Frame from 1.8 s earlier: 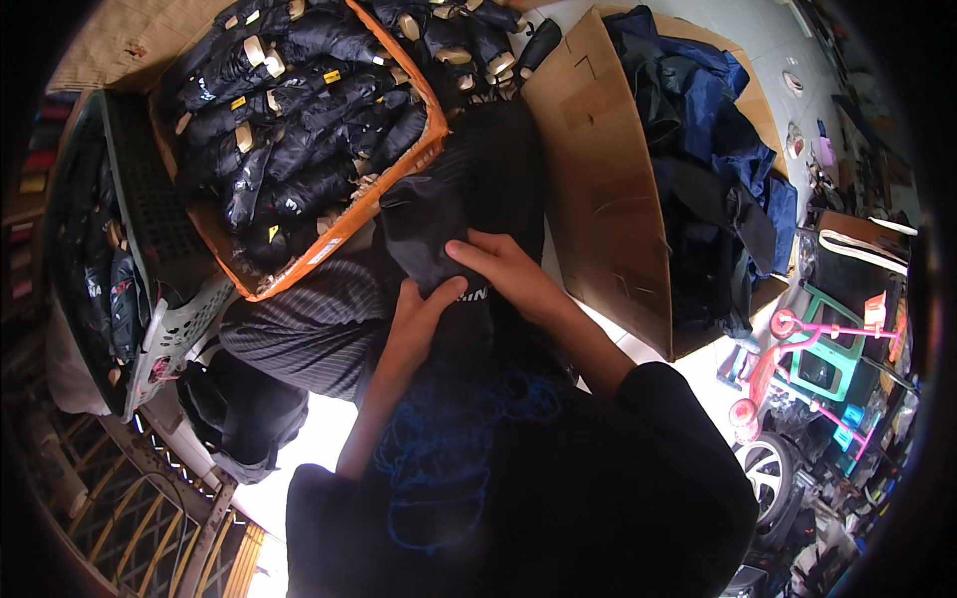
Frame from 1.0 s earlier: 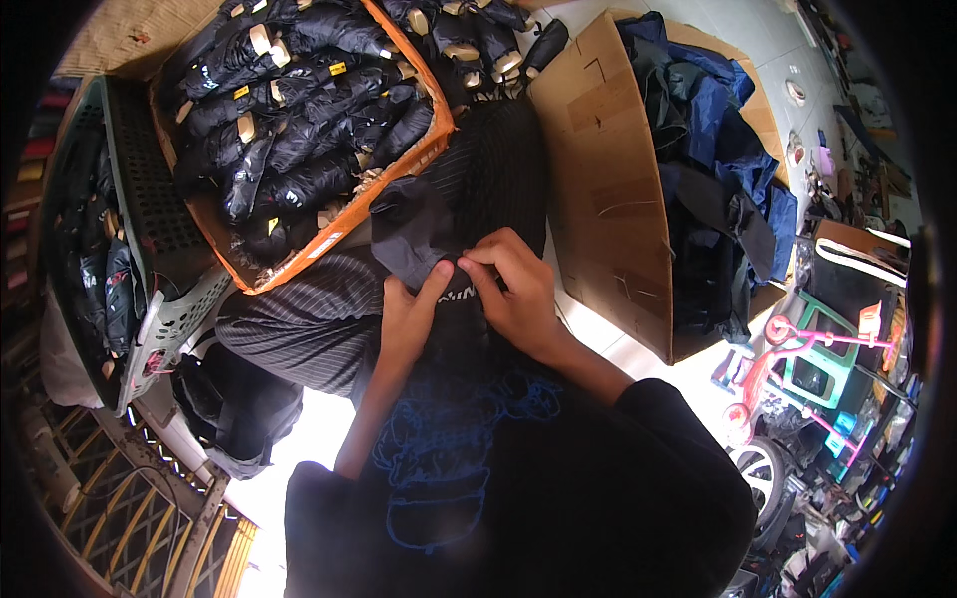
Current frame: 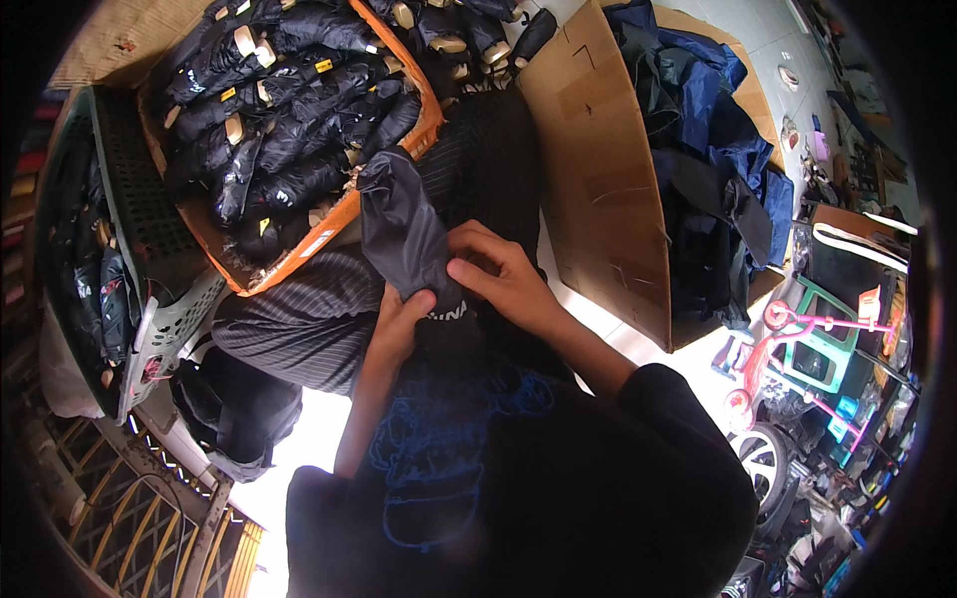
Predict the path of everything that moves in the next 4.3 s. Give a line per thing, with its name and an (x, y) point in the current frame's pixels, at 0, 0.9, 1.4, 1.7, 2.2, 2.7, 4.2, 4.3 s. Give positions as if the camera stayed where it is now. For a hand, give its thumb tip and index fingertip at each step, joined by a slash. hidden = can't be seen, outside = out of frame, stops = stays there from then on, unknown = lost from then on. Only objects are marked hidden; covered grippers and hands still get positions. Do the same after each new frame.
black umbrella sleeve: (404, 227) (436, 227) (433, 213) (432, 219) (438, 211) (428, 211) (425, 227) (417, 232)
left hand: (423, 294)/(432, 257) (419, 263)/(411, 236) (432, 268)/(425, 259) (434, 290)/(428, 296) (420, 243)/(431, 227) (418, 281)/(402, 242) (405, 268)/(403, 232) (402, 263)/(404, 214)
right hand: (450, 269)/(444, 257) (453, 263)/(455, 230) (463, 259)/(465, 245) (469, 278)/(470, 267) (466, 273)/(467, 256) (450, 285)/(451, 249) (439, 304)/(438, 263) (434, 310)/(433, 267)

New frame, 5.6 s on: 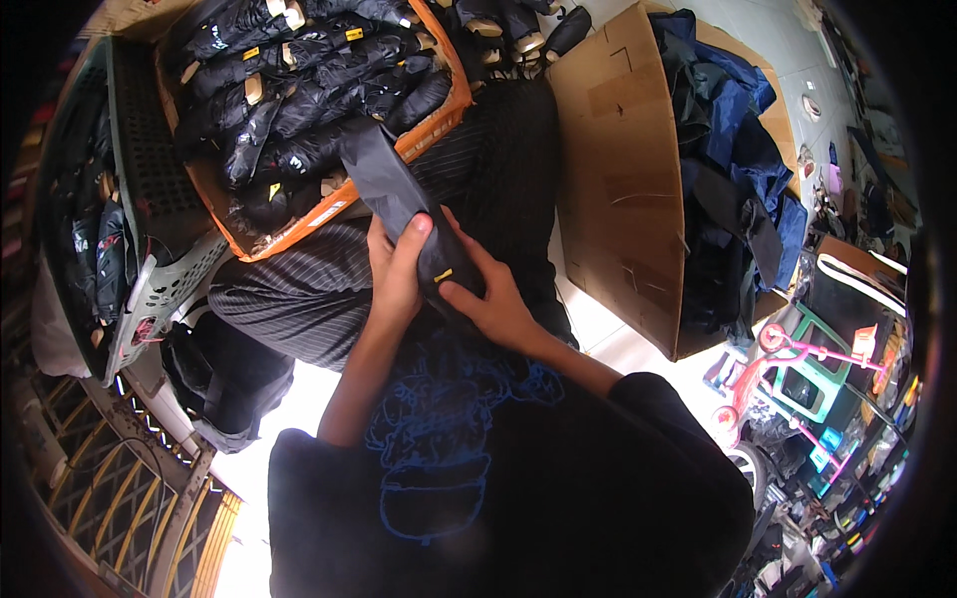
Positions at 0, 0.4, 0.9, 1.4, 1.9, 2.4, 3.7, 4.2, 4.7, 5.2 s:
black folded umbrella: (449, 278) (452, 275) (461, 292) (484, 285) (507, 143) outside hidden hidden hidden hidden
black umbrella sleeve: (398, 197) (410, 205) (435, 236) (487, 268) (508, 127) outside outside stops
black umbrella sleeve: (761, 239) (761, 239) (761, 239) (761, 239) (761, 239) (761, 239) (781, 207) (579, 232) (449, 228) (387, 231)
left hand: (423, 218)/(425, 201) (449, 241)/(435, 223) (476, 287)/(475, 261) (495, 343)/(489, 321) (431, 273)/(432, 252) (378, 258)/(370, 245) (398, 210)/(403, 207) (537, 198)/(556, 160) (408, 195)/(406, 174) (338, 186)/(332, 183)
right hand: (437, 287)/(443, 242) (438, 290)/(454, 245) (500, 250)/(481, 248) (470, 308)/(464, 282) (497, 155)/(510, 134) outside (774, 226)/(786, 214) (589, 237)/(600, 210) (483, 178)/(497, 184) (399, 204)/(401, 190)

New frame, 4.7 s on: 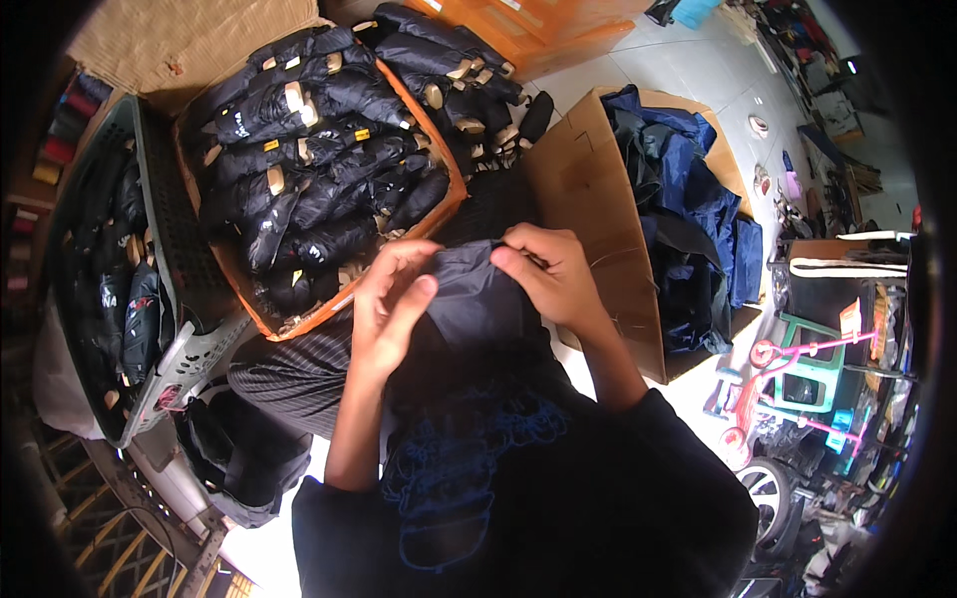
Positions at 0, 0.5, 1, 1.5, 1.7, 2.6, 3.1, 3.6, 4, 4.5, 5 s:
black umbrella sleeve: (473, 296) (417, 304) (356, 289) (264, 306) (300, 296) (331, 249) (366, 257) stops
black folded umbrella: (419, 200) (419, 200) (419, 200) (411, 209) (412, 206) (498, 261) (464, 346) (450, 286) (442, 274) stops
left hand: (437, 273)/(433, 257) (373, 269)/(366, 266) (392, 334)/(375, 314) (283, 331)/(274, 325) (329, 324)/(312, 309) (327, 283)/(323, 285) (379, 286)/(371, 276) (378, 280)/(371, 269) (378, 284)/(373, 266) (371, 285)/(367, 281) (379, 282)/(372, 279)
right hand: (494, 256)/(503, 259) (424, 282)/(423, 272) (368, 289)/(377, 296) (436, 202)/(421, 188) (438, 205)/(421, 185) (514, 188)/(452, 205) (463, 293)/(420, 321) (455, 246)/(420, 263) (456, 247)/(420, 243) (453, 255)/(422, 246) (446, 263)/(419, 246)

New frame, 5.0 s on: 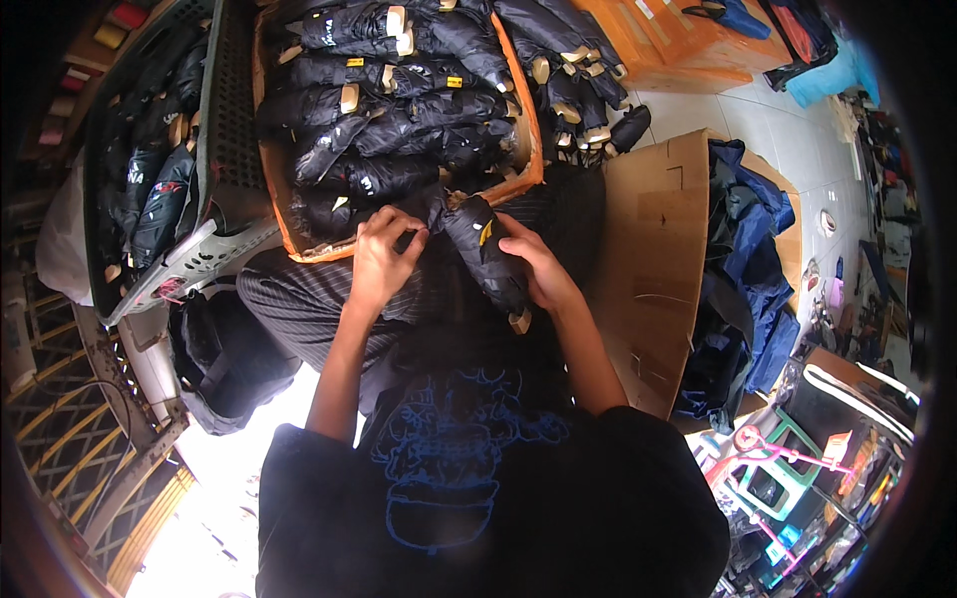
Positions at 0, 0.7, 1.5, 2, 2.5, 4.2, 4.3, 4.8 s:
black umbrella sleeve: (420, 209) (424, 211) (412, 204) (422, 216) (417, 210) (436, 248) (437, 249) (445, 253)
black folded umbrella: (486, 254) (485, 273) (487, 265) (490, 269) (490, 267) (470, 337) stops
left hand: (424, 236)/(418, 231) (428, 230)/(423, 231) (439, 247)/(435, 243) (447, 250)/(443, 248) (443, 255)/(439, 249) (444, 297)/(446, 281) (443, 296)/(446, 281) (435, 266)/(466, 257)
right hand: (500, 243)/(478, 215) (478, 281)/(485, 228) (478, 275)/(490, 225) (479, 286)/(476, 229) (478, 287)/(481, 226) (470, 292)/(472, 278) (472, 286)/(472, 273) (464, 297)/(453, 285)

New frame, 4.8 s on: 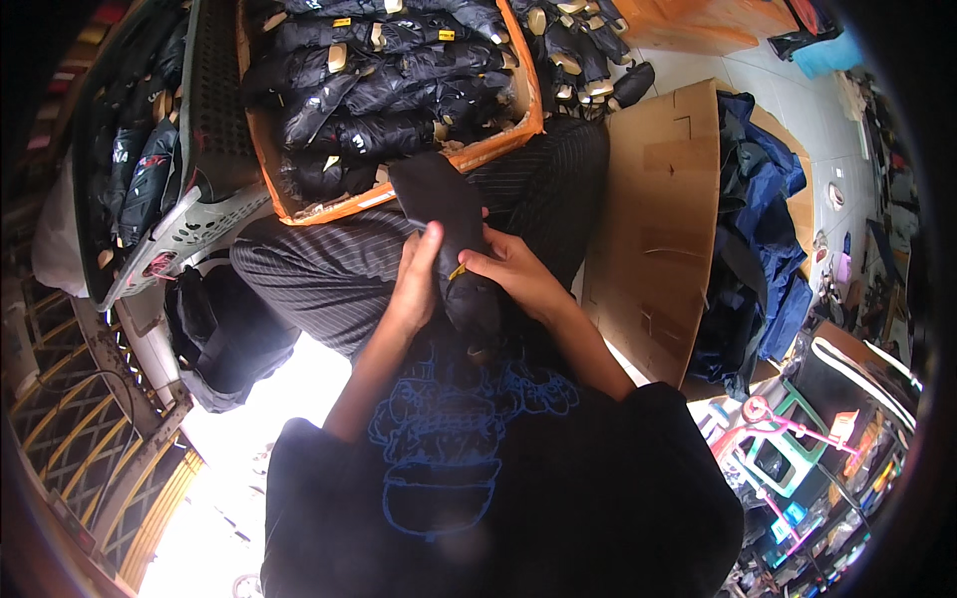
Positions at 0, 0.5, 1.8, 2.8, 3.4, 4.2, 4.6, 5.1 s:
black umbrella sleeve: (440, 206) (464, 217) (451, 214) (418, 220) (445, 238) (441, 240) (472, 275) (511, 291)
black folded umbrella: (468, 292) (481, 295) (478, 293) (470, 297) (474, 298) (468, 299) (479, 309) (506, 305)
left hand: (429, 219)/(463, 211) (450, 247)/(461, 235) (455, 269)/(456, 262) (459, 255)/(470, 221) (492, 312)/(502, 272) (483, 291)/(490, 271) (504, 339)/(512, 299) (506, 355)/(507, 301)
right hand: (462, 251)/(450, 241) (477, 283)/(469, 253) (463, 281)/(461, 256) (472, 294)/(455, 288) (495, 313)/(485, 281) (484, 323)/(469, 318) (501, 321)/(480, 311) (504, 344)/(509, 278)

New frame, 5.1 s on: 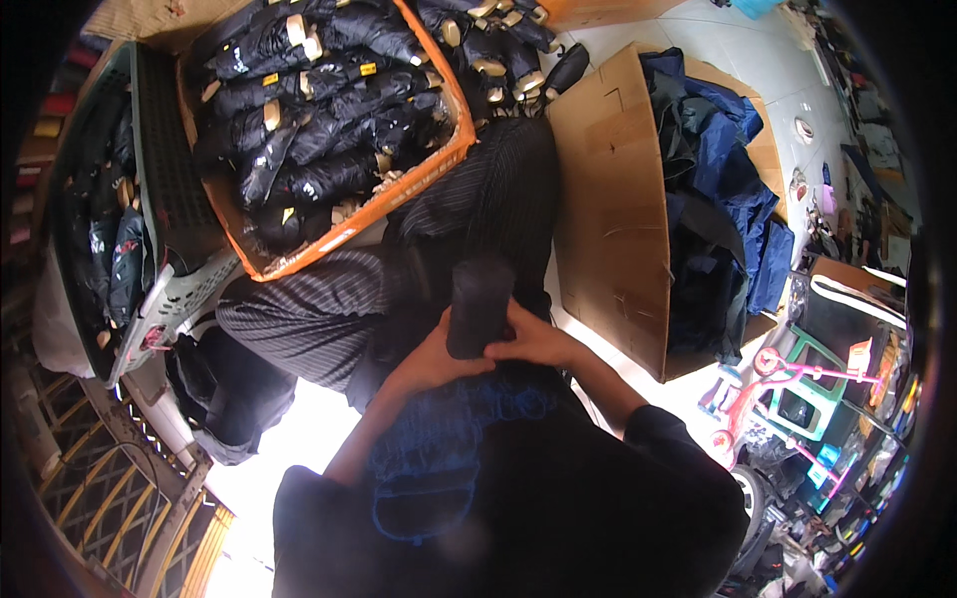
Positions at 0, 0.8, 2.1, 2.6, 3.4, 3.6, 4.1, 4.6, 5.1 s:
black umbrella sleeve: (478, 303) outside outside outside outside outside outside outside hidden
black folded umbrella: (477, 317) outside outside outside outside outside outside outside hidden
black folded umbrella: (401, 132) (401, 132) (401, 132) (401, 132) (406, 199) (424, 234) (436, 252) (411, 272) (381, 280)
black umbrella sleeve: (706, 224) (706, 224) (706, 224) (706, 224) (706, 224) (706, 224) (698, 219) (566, 179) (450, 132)
left hand: (488, 365)/(481, 312) (347, 238)/(338, 229) (346, 201)/(341, 200) (351, 200)/(344, 200) (369, 181)/(393, 178) (388, 207)/(421, 211) (402, 226)/(437, 231) (399, 265)/(422, 249) (373, 273)/(396, 255)
right hand: (480, 356)/(477, 290) outside (384, 107)/(377, 81) (386, 117)/(364, 85) (431, 185)/(439, 138) (602, 259)/(595, 222) (699, 235)/(701, 220) (624, 219)/(626, 184) (478, 183)/(465, 177)

